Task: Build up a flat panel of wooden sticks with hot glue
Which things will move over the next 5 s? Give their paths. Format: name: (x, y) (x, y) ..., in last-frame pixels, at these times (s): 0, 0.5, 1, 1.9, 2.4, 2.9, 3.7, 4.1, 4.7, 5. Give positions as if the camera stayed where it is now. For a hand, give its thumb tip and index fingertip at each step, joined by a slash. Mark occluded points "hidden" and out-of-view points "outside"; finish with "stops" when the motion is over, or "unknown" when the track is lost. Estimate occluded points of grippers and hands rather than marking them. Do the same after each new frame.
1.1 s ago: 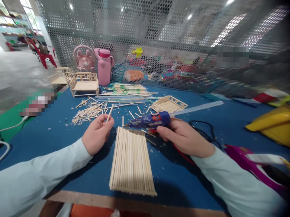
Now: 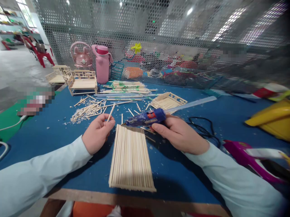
blue hot glue gun: (149, 118) (158, 116) (156, 118) (161, 117) (168, 117) (173, 114) (179, 111) stops
short wooden stick: (111, 113) (111, 114) (111, 115) (112, 115) (112, 115) (115, 114) (136, 129) (135, 125) (130, 126) (130, 126)
left hand: (117, 120)/(112, 122) (118, 120)/(113, 122) (119, 120)/(113, 123) (120, 121)/(113, 124) (120, 121)/(113, 124) (113, 117)/(113, 121) (122, 128)/(126, 128) (120, 123)/(125, 118) (117, 124)/(118, 117) (114, 125)/(120, 121)
right hand: (151, 123)/(152, 131) (161, 121)/(162, 131) (159, 122)/(161, 133) (164, 122)/(166, 132) (172, 122)/(161, 121) unknown

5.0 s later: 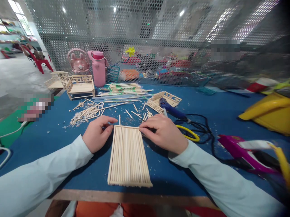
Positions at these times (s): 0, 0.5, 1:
left hand: (111, 126)/(117, 121) (108, 127)/(120, 126) (105, 126)/(120, 119)
right hand: (140, 127)/(139, 130) (140, 128)/(138, 131) (178, 106)/(176, 99)

